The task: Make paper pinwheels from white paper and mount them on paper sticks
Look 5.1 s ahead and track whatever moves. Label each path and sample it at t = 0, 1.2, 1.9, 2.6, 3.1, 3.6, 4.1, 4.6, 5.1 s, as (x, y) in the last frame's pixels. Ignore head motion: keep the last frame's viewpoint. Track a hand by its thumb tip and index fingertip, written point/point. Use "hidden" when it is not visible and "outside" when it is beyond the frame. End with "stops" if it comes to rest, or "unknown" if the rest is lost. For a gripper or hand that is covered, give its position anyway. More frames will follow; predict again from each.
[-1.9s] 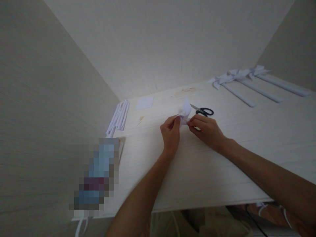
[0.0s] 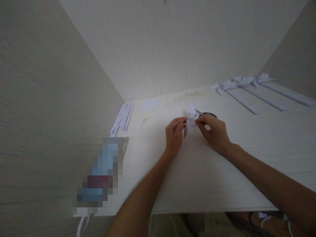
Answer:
white paper pinwheel head: (191, 120) (190, 128) (190, 129) (189, 126) (190, 127) (189, 129) (184, 120) (181, 122) (185, 120)
left hand: (184, 122)/(190, 120) (185, 129)/(192, 129) (185, 131)/(190, 130) (187, 131)/(189, 130) (188, 133)/(192, 132) (187, 133)/(192, 132) (182, 124)/(184, 128) (183, 124)/(186, 128) (185, 127)/(187, 132)
right hand: (198, 124)/(196, 126) (196, 126)/(192, 128) (195, 127)/(193, 129) (192, 127)/(192, 128) (194, 128)/(192, 131) (191, 130)/(192, 134) (203, 118)/(201, 117) (203, 121)/(200, 121) (202, 119)/(200, 120)

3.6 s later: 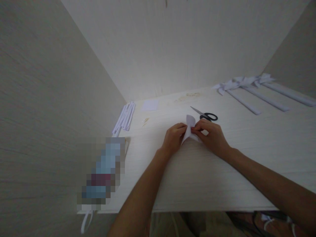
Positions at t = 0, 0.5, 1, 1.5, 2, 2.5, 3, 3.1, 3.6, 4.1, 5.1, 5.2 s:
white paper pinwheel head: (190, 129) (185, 120) (182, 122) (186, 121) (191, 125) (194, 124) (197, 121) (198, 121) (196, 122) (194, 123) stops
left hand: (188, 133)/(193, 132) (183, 124)/(185, 128) (184, 124)/(187, 128) (186, 127)/(188, 133) (189, 131)/(190, 137) (190, 127)/(192, 132) (184, 121)/(187, 127) (179, 122)/(181, 125) (150, 119)/(152, 119) (131, 110)/(132, 111) unknown
right hand: (192, 130)/(193, 134) (204, 118)/(202, 117) (204, 121)/(201, 121) (203, 119)/(201, 120) (196, 127)/(193, 126) (197, 126)/(196, 127) (199, 123)/(199, 124) (200, 123)/(200, 123) (197, 124)/(198, 125) (195, 124)/(195, 124) stops

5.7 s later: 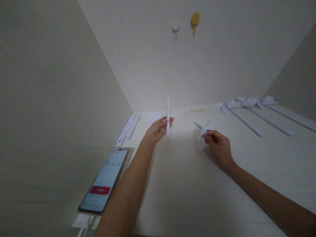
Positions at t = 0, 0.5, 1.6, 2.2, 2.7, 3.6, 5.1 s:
white paper pinwheel head: (203, 135) (205, 135) (199, 142) (198, 141) (196, 141) (192, 137) (175, 122)
white paper stick: (168, 117) (177, 156) (169, 171) (171, 176) (172, 179) (171, 176) (187, 158)
left hand: (166, 122)/(168, 119) (182, 151)/(181, 138) (178, 140)/(183, 138) (187, 147)/(188, 137) (190, 148)/(192, 142) (187, 145)/(191, 147) (185, 143)/(185, 141)
right hand: (204, 136)/(204, 136) (206, 136)/(207, 135) (200, 142)/(200, 142) (200, 143)/(199, 145) (198, 144)/(198, 147) (198, 143)/(196, 142) (183, 160)/(193, 164)

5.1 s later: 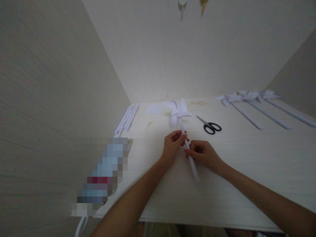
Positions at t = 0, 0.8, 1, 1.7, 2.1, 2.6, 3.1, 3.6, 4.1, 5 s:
white paper pinwheel head: (178, 113) (172, 111) (171, 111) (177, 105) (246, 95) (295, 105) (288, 107) (289, 107) (291, 107) (293, 104)
white paper stick: (188, 149) (186, 144) (186, 142) (200, 134) (273, 122) outside outside outside outside outside
left hand: (186, 134)/(186, 132) (185, 135)/(184, 132) (185, 135)/(183, 133) (182, 136)/(180, 133) (182, 137)/(182, 134) (182, 137)/(182, 135) (182, 137)/(182, 135) (183, 137)/(182, 135) (183, 138)/(183, 136) (166, 119)/(168, 118)
right hand: (185, 151)/(194, 155) (185, 148)/(188, 148) (185, 147)/(188, 146) (198, 134)/(199, 137) (269, 126)/(272, 129) outside (315, 134)/(315, 136) unknown

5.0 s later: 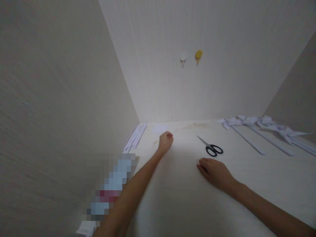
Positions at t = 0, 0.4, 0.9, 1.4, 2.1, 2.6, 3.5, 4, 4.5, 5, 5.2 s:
square white paper sheet: (159, 128) (159, 128) (161, 128) (162, 128) (161, 127) (162, 127) (161, 127) (161, 127) (166, 114) (202, 141) (200, 143)
left hand: (171, 139)/(173, 138) (165, 131)/(163, 129) (166, 132)/(162, 130) stops
right hand: (199, 165)/(203, 171) (199, 164)/(202, 170) (199, 164)/(202, 170) (199, 164)/(202, 171) (199, 164)/(202, 170) (199, 164)/(202, 170) (199, 164)/(201, 169) (199, 163)/(200, 169) (198, 162)/(200, 168) (211, 155)/(211, 148) (214, 158)/(206, 155)

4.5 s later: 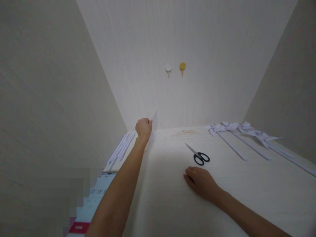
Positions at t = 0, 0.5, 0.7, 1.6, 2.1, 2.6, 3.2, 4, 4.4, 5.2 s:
square white paper sheet: (153, 123) (188, 153) (187, 155) (180, 173) (189, 181) (192, 185) (191, 186) (191, 190) (195, 194) (201, 181)
left hand: (152, 122)/(149, 124) (178, 154)/(177, 160) (175, 161)/(175, 164) (174, 164)/(174, 162) (187, 177)/(188, 171) (189, 182)/(191, 172) (190, 183)/(194, 174) (189, 180)/(190, 175) (192, 185)/(193, 179) (204, 199)/(202, 181)
right hand: (187, 174)/(189, 180) (199, 167)/(199, 159) (202, 169)/(194, 166) (192, 186)/(187, 185) (190, 175)/(192, 177) (191, 174)/(195, 177) (191, 174)/(195, 178) (190, 177)/(196, 179) (190, 181)/(194, 184) (193, 170)/(195, 174)

